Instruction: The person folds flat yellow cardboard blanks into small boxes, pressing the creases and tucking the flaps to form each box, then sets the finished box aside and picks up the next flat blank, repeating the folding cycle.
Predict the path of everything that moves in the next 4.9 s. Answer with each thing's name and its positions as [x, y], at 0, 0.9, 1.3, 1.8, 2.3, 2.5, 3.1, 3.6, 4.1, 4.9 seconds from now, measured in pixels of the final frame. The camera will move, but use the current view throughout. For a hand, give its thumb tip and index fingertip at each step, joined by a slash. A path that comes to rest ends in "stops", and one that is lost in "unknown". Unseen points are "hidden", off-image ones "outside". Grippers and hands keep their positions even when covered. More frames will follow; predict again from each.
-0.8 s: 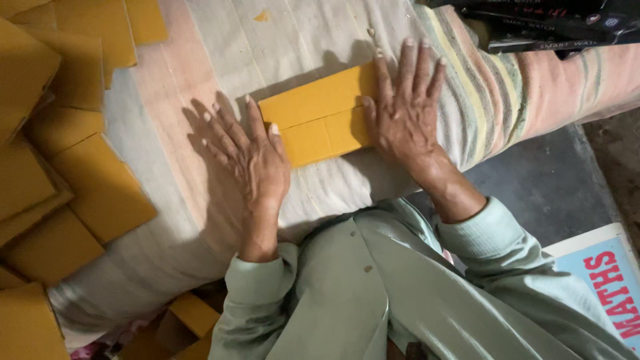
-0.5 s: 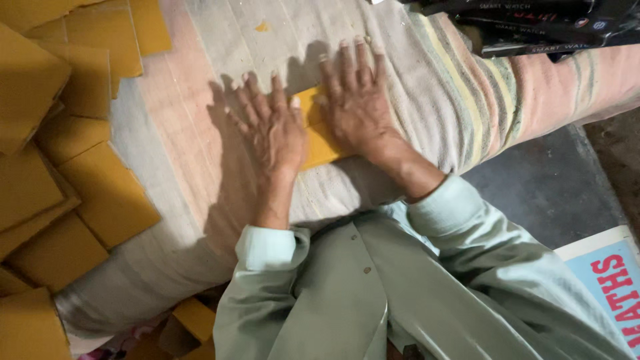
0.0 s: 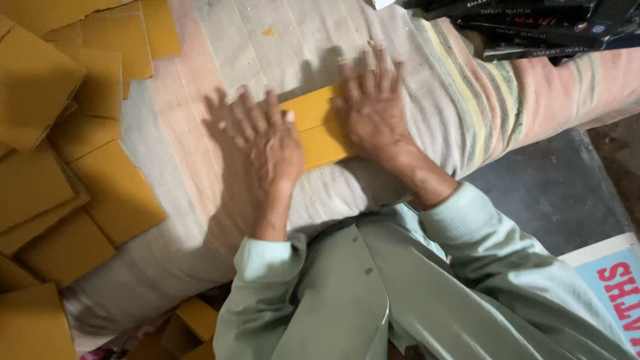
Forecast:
left hand: [289, 115]/[264, 89] [301, 119]/[275, 90] [301, 107]/[280, 72] [291, 91]/[268, 66] [289, 95]/[267, 72] [302, 101]/[294, 91] [304, 100]/[297, 101] [333, 167]/[305, 113] [308, 171]/[288, 121] [268, 105]/[255, 114]
right hand: [334, 99]/[346, 58] [329, 107]/[341, 62] [318, 103]/[328, 57] [319, 84]/[327, 39] [329, 76]/[339, 31] [320, 100]/[327, 84] [322, 102]/[329, 88] [327, 174]/[314, 106] [363, 159]/[354, 108] [335, 83]/[367, 62]

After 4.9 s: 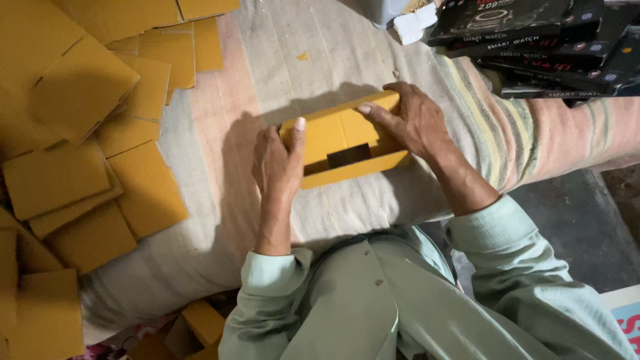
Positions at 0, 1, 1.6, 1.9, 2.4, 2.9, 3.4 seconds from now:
left hand: [299, 124]/[283, 131] [303, 117]/[287, 99] [297, 119]/[290, 109] [292, 117]/[287, 112] [316, 115]/[309, 112] [332, 99]/[326, 104] [331, 111]/[320, 114]
right hand: [362, 108]/[391, 92] [307, 131]/[315, 95] [330, 118]/[342, 86] [318, 124]/[324, 91] [321, 121]/[332, 107] [336, 112]/[345, 108] [346, 116]/[355, 109]

